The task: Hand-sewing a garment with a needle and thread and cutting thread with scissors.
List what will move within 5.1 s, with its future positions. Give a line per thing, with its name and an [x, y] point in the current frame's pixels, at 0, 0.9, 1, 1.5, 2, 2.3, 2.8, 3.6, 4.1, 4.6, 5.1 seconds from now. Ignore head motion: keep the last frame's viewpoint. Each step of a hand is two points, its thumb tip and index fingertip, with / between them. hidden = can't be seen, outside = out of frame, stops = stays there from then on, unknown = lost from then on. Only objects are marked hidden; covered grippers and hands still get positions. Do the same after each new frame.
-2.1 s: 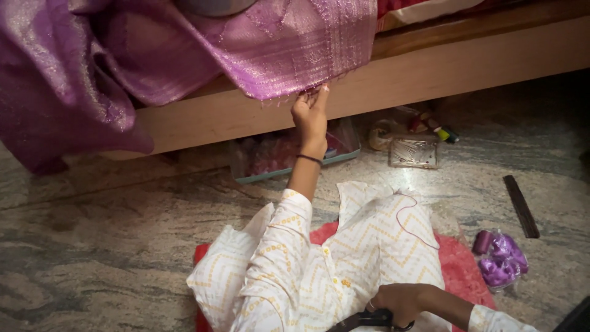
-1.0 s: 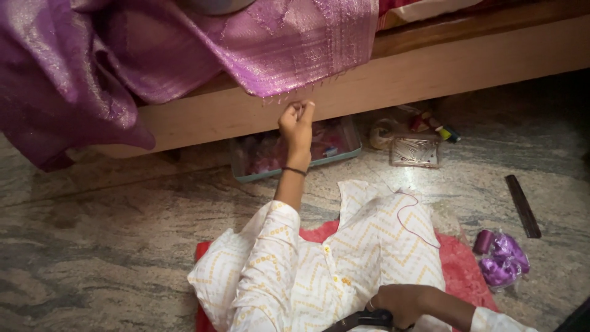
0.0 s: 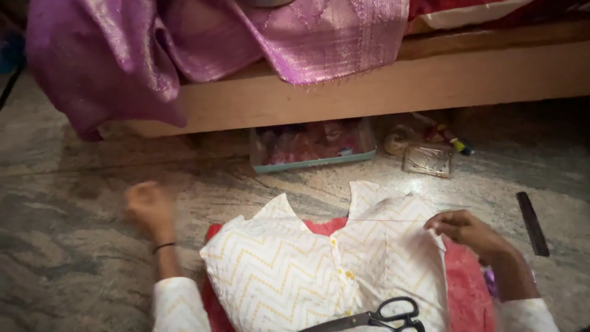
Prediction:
length of purple thread: [355, 220] [308, 199] [306, 207] [330, 205] [311, 203] [300, 206] [258, 230] stops
sewing needle: hidden hidden hidden [282, 226] [299, 210] [310, 199] [331, 178] [328, 182] stops
left hand: [151, 185]/[149, 186] [252, 180]/[241, 177] [220, 188]/[212, 186] [298, 219]/[297, 218] [345, 251]/[348, 251] [343, 202]/[345, 202] [320, 177]/[327, 176] [317, 180]/[324, 180] [318, 182]/[322, 178] [318, 184]/[322, 181] [320, 186]/[322, 182]
right hand: [432, 227]/[424, 228] [404, 204]/[401, 203] [416, 207]/[412, 205] [451, 183]/[451, 184] [412, 185]/[414, 185] [378, 185]/[375, 180] [338, 186]/[337, 180] [334, 191]/[334, 185] stops

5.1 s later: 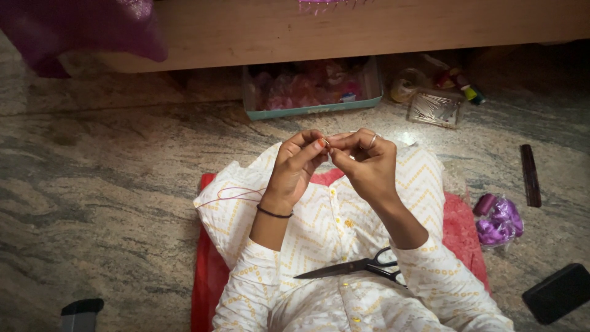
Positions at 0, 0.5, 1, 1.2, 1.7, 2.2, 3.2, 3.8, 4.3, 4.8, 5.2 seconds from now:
purple silk saree: [88, 26] [88, 26] [88, 26] [88, 26] outside outside outside outside outside outside outside
length of purple thread: [251, 191] [241, 194] [241, 210] [343, 96] [307, 98] [270, 179] [274, 179] [270, 186] [264, 187] [261, 195] [267, 186]
sewing needle: [327, 143] hidden hidden hidden hidden [295, 47] [294, 48] [290, 47] [289, 48] hidden hidden
left hand: [318, 144]/[320, 139] [316, 146]/[319, 142] [322, 138]/[319, 133] [308, 103]/[309, 102] [257, 7]/[263, 7] [240, 33]/[241, 41] [280, 38]/[285, 44] stops
right hand: [333, 150]/[333, 145] [328, 151]/[328, 145] [343, 125]/[341, 122] [405, 74]/[401, 75] [355, 74]/[357, 67] [295, 62]/[294, 56] [296, 61]/[297, 57] [291, 59]/[290, 53] [291, 57]/[292, 52] [292, 59]/[293, 53] [297, 62]/[298, 57]

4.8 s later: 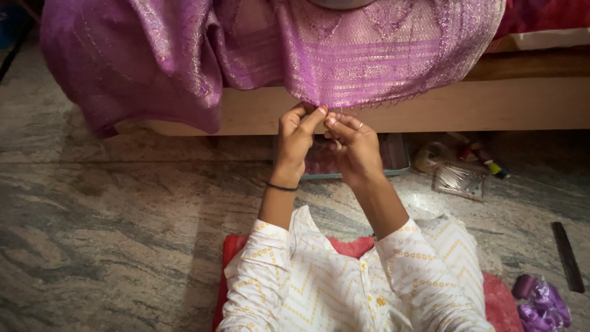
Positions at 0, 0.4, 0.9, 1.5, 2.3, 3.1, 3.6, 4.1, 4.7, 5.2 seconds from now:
purple silk saree: [260, 55] [259, 54] [260, 54] [260, 55] [256, 51] [232, 59] [237, 52] [237, 52] [233, 54] [237, 50]
length of purple thread: [295, 242] [300, 233] [300, 232] [308, 237] [374, 98] [354, 154] [314, 121] [308, 122] [324, 148] [331, 152]
left hand: [322, 108]/[327, 113] [322, 107]/[327, 110] [324, 107]/[328, 112] [324, 109]/[329, 112] [319, 106]/[322, 104] [298, 107]/[299, 112] [300, 120]/[305, 113] [302, 123]/[306, 117] [303, 110]/[307, 103] [306, 103]/[312, 99]
right hand: [331, 121]/[332, 116] [335, 123]/[336, 119] [334, 121]/[336, 117] [336, 115]/[340, 113] [451, 87]/[448, 87] [525, 267]/[526, 259] [338, 125]/[335, 115] [320, 116]/[320, 104] [339, 191]/[338, 190] [355, 218]/[353, 218]

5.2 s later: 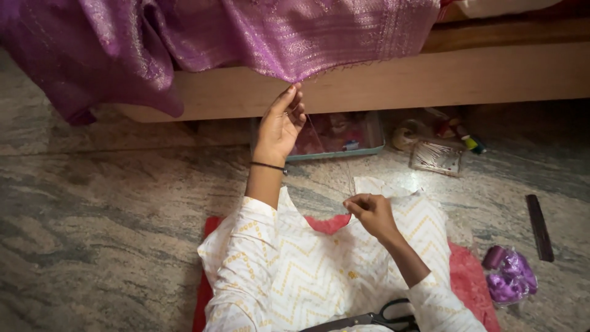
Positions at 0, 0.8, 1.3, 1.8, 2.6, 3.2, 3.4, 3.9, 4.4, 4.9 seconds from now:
purple silk saree: [214, 41] [210, 53] [210, 53] [210, 53] [210, 53] [210, 53] [210, 53] [210, 53] [211, 47] [226, 48]
length of purple thread: [319, 140] [330, 147] [291, 116] [287, 115] [294, 119] [310, 126] [313, 124] [304, 137] [389, 258] [295, 107]
sewing needle: hidden hidden [341, 137] [291, 148] hidden hidden hidden hidden hidden hidden
left hand: [289, 91]/[296, 87] [290, 113]/[292, 109] [287, 159]/[284, 160] [278, 161]/[277, 160] [290, 163]/[289, 163] [301, 162]/[300, 161] [303, 160]/[303, 160] [297, 153]/[297, 153] [288, 97]/[290, 96] [289, 115]/[291, 116]
right hand: [347, 204]/[345, 204] [368, 210]/[366, 209] [356, 143]/[355, 134] [304, 144]/[298, 137] [300, 167]/[295, 160] [491, 256]/[492, 254] [481, 260]/[486, 260] [348, 203]/[337, 194] [348, 270]/[348, 267] [313, 123]/[312, 113]

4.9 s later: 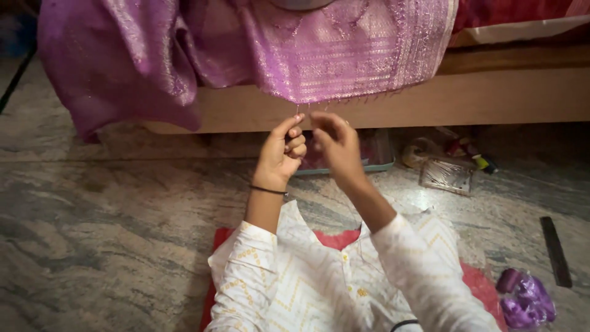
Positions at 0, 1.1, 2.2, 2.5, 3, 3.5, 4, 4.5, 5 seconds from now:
length of purple thread: [302, 111] [334, 205] [348, 197] [308, 103] [305, 102] [300, 104] [305, 103] [371, 232] [377, 235]
left hand: [296, 118]/[298, 119] [299, 69]/[311, 91] [302, 90]/[306, 91] [293, 114]/[295, 112] [290, 112]/[291, 113] [289, 112]/[290, 115] [282, 69]/[312, 96] [312, 74]/[307, 106] [316, 100]/[318, 90]
right hand: [319, 125]/[319, 116] [311, 111]/[303, 98] [308, 96]/[308, 87] [313, 108]/[315, 105] [316, 105]/[312, 106] [315, 107]/[312, 108] [313, 101]/[313, 95] [312, 109]/[306, 101] [328, 96]/[327, 95]

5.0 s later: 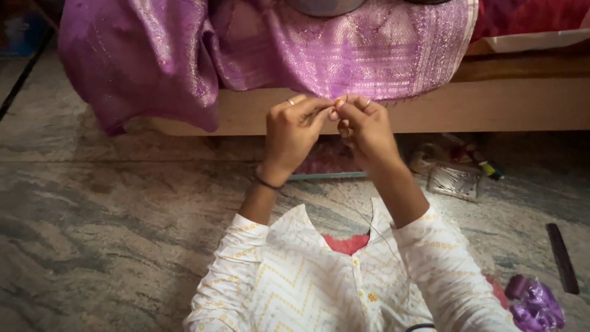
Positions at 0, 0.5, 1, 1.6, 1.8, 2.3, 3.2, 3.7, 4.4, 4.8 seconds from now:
black scissors: [419, 327] [419, 327] [419, 327] [419, 327] [419, 327] [419, 327] [419, 327] [419, 327] [419, 327] outside
purple silk saree: [258, 53] [258, 56] [262, 55] [262, 64] [263, 63] [256, 61] [258, 61] [262, 60] [248, 52] [256, 72]
length of purple thread: [387, 242] [374, 220] [330, 109] [441, 272] [444, 273] [333, 138] [330, 120] [328, 109] [397, 225] [409, 262]
left hand: [329, 106]/[330, 96] [327, 103]/[327, 101] [310, 124]/[310, 121] [305, 127]/[303, 132] [310, 136]/[307, 139] [306, 108]/[318, 108] [318, 116]/[320, 117] [318, 112]/[320, 115] [313, 106]/[315, 101] [334, 106]/[337, 107]
right hand: [340, 103]/[339, 102] [332, 117]/[334, 110] [332, 119]/[333, 116] [335, 116]/[332, 120] [337, 111]/[338, 116] [351, 132]/[353, 132] [328, 115]/[329, 110] [330, 115]/[332, 113] [358, 259]/[364, 256] outside

